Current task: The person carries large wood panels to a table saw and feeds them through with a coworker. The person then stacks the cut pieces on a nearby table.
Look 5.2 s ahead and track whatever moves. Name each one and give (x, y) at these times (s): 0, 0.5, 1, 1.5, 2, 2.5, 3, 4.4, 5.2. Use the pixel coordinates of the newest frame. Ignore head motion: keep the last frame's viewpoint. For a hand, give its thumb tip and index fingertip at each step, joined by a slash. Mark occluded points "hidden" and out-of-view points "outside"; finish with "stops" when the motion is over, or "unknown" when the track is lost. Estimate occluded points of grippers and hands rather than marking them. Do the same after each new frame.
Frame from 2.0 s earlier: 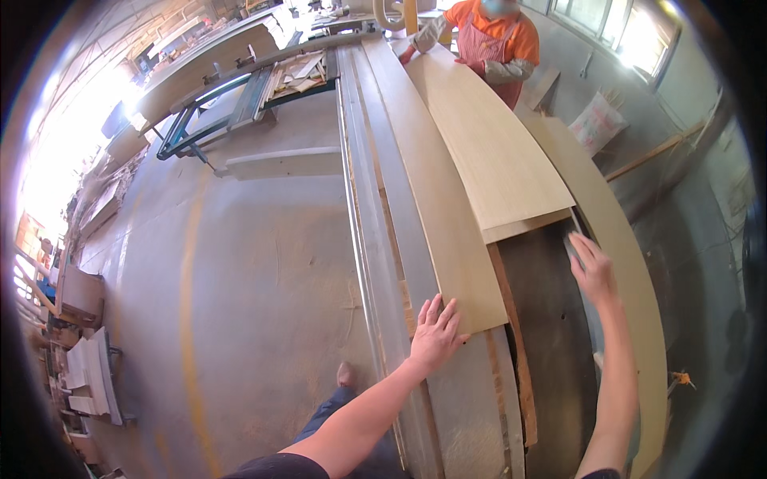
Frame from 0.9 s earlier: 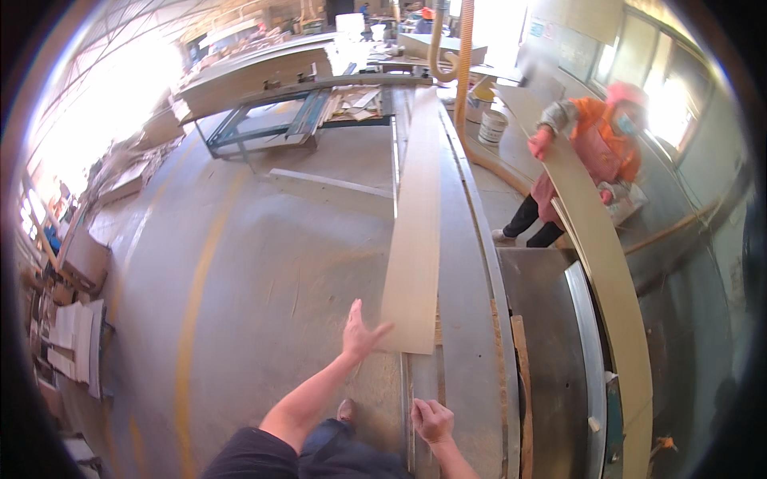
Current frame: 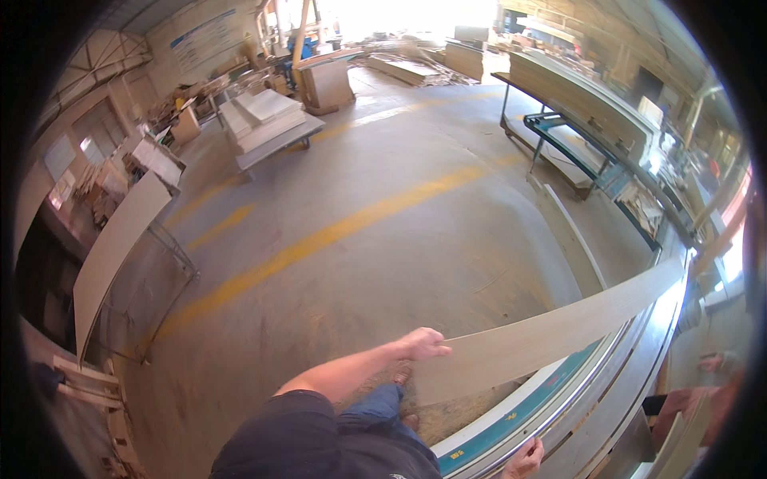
long narrow wood strip: (563, 332) (472, 306) (392, 206) (342, 109) (281, 79) (251, 116) (253, 105) (250, 102) (268, 97)
left hand: (449, 351)/(434, 349) (367, 308)/(353, 305) (290, 226)/(278, 226) (277, 200)/(269, 199) (278, 181)/(275, 186) (272, 172)/(269, 180) (274, 148)/(273, 157) (260, 136)/(258, 141) (283, 139)/(280, 146)
right hand: (532, 438)/(534, 439) (517, 316)/(509, 310) (452, 224)/(451, 221) (361, 123)/(362, 131) (293, 103)/(295, 113) (274, 137)/(288, 139) (288, 143)/(290, 149) (312, 152)/(313, 156) (308, 181)/(312, 188)

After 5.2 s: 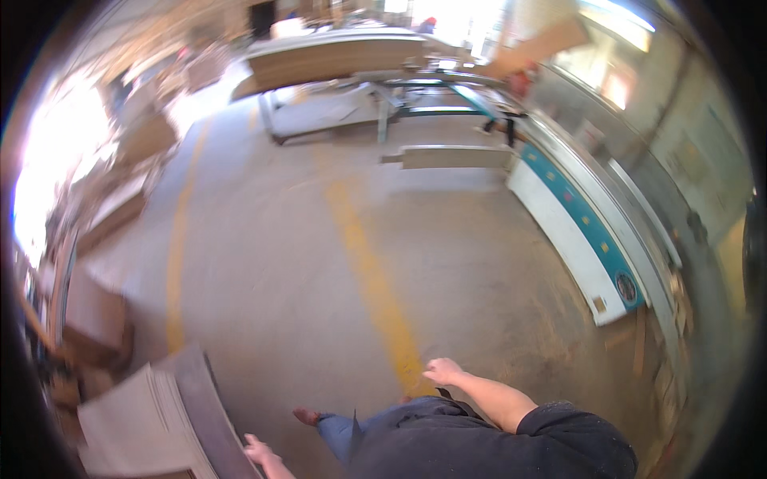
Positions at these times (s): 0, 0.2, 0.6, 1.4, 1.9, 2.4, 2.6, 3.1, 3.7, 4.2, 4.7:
metal sliding saw carriage: (605, 198) (605, 198) (605, 198) (605, 198) (605, 198) (605, 198) (605, 198) (672, 254) (676, 258) (665, 258) (650, 258)
left hand: (243, 430)/(257, 438) (337, 385)/(331, 391) (415, 334)/(404, 333) (542, 309)/(533, 307) (588, 323)/(579, 320) (603, 309)/(595, 310) (615, 290)/(608, 292) (627, 318)/(623, 324) (639, 314)/(632, 320) (636, 364)/(631, 373) (641, 373)/(637, 380)
right hand: (424, 374)/(430, 370) (502, 388)/(505, 390) (514, 425)/(512, 429) (550, 420)/(542, 425) (622, 386)/(618, 391) (662, 302)/(665, 299) (660, 289)/(665, 279) (657, 289)/(660, 274) (659, 291)/(661, 274) (662, 288)/(662, 273) (656, 292)/(656, 278)

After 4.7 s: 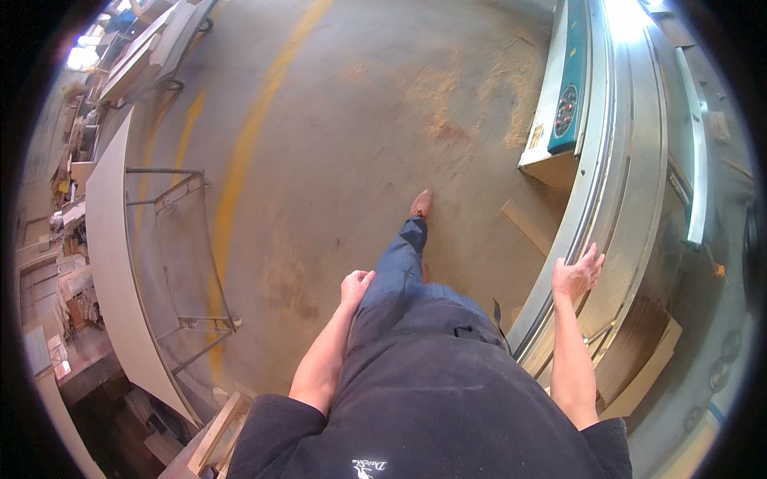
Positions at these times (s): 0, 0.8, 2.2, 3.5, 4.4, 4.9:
large plywood panel: (114, 269) (114, 269) (114, 269) (186, 303) (184, 267) (193, 255)
metal sliding saw carriage: (623, 192) (598, 205) (576, 160) (569, 209) stops
left hand: (373, 272)/(366, 274) (394, 303)/(394, 298) (372, 318)/(369, 324) (251, 327)/(253, 331) (270, 306)/(275, 306) (254, 314)/(264, 303)
right hand: (568, 259)/(596, 243) (560, 265)/(584, 249) (557, 259)/(575, 243) (269, 302)/(269, 294) (265, 283)/(269, 280) (300, 258)/(302, 252)

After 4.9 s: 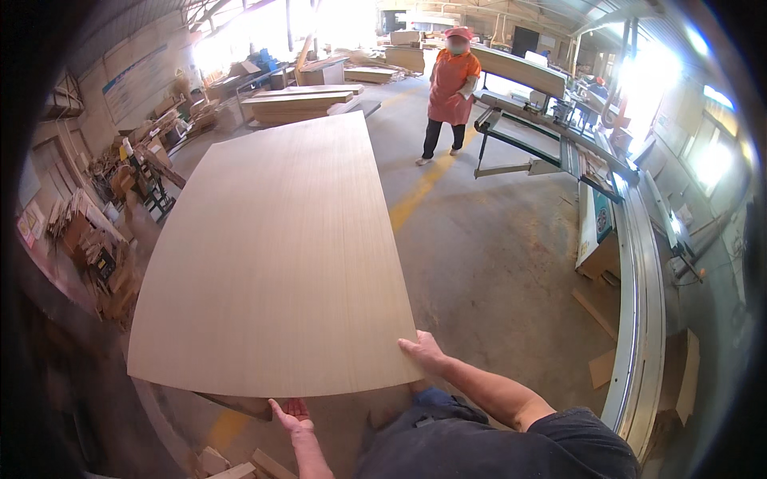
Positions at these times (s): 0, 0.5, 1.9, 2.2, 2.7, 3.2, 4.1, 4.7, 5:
large plywood panel: (282, 245) (275, 242) (348, 248) (391, 248) (467, 245) (535, 258) (611, 274) (640, 275) (642, 274)
left hand: (267, 398)/(284, 393) (257, 381)/(265, 382) (340, 398)/(346, 395) (381, 398)/(387, 395) (326, 373)/(337, 363) (359, 340)/(371, 332) (503, 330)/(507, 326) (519, 309)/(523, 307) (533, 302)/(534, 301)
right hand: (398, 340)/(397, 338) (379, 354)/(394, 350) (409, 434)/(407, 418) (448, 408)/(448, 405) (506, 407)/(508, 403) (571, 415)/(579, 405) (642, 399)/(642, 400) (679, 377)/(682, 370) (680, 374)/(683, 366)

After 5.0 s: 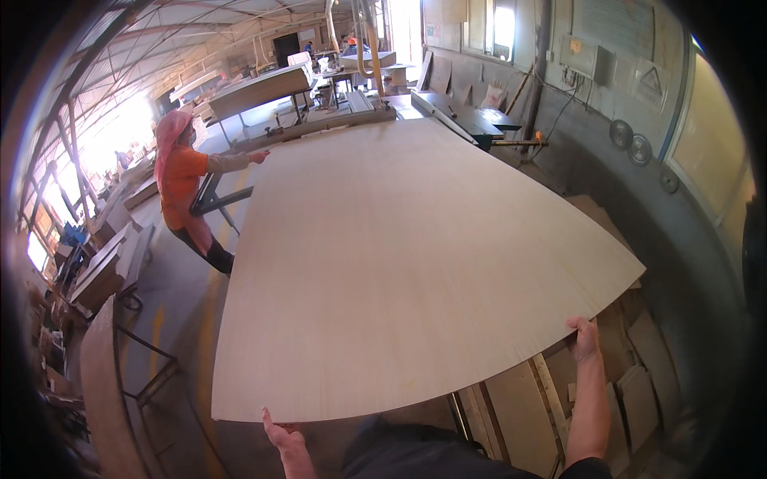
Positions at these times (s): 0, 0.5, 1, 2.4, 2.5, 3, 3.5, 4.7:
large plywood panel: (401, 251) (416, 237) (420, 240) (427, 264) (425, 268) (390, 241) (405, 239) (393, 233)
left hand: (262, 406)/(272, 398) (265, 396)/(276, 389) (283, 403)/(293, 396) (290, 400)/(299, 397) (298, 404)/(308, 404) (238, 385)/(226, 386) (239, 387)/(239, 391) (230, 373)/(229, 377)
right hand: (570, 320)/(569, 303) (570, 319)/(568, 306) (577, 316)/(572, 306) (558, 333)/(561, 330) (559, 333)/(561, 331) (564, 329)/(566, 327) (562, 329)/(564, 327) (563, 327)/(570, 330)

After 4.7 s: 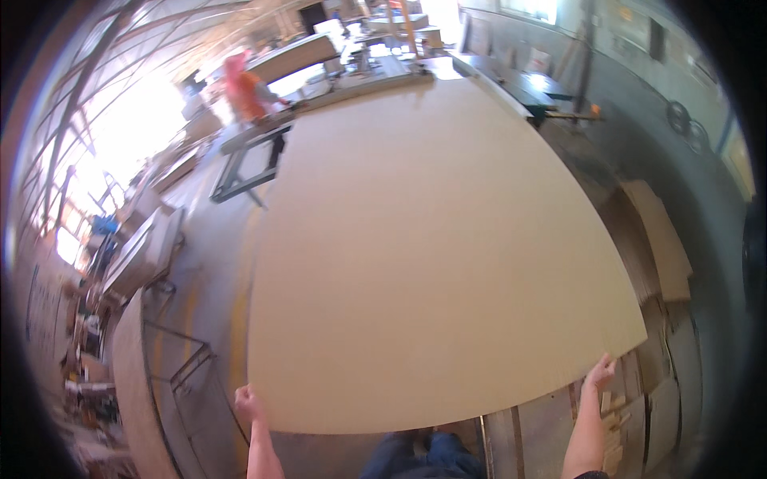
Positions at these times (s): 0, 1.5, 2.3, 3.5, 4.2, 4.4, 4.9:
large plywood panel: (425, 239) (317, 240) (352, 192) (384, 180) (400, 197) (394, 214) (383, 195)
left hand: (249, 385)/(248, 389) (233, 372)/(238, 373) (262, 217)/(263, 218) (296, 167)/(298, 166) (303, 165)/(303, 166) (309, 165)/(308, 168) (296, 206)/(293, 205)
right hand: (607, 352)/(613, 354) (275, 346)/(277, 334) (277, 336)/(280, 329) (303, 398)/(306, 395) (308, 380)/(309, 382) (294, 369)/(294, 366) (337, 427)/(344, 444)

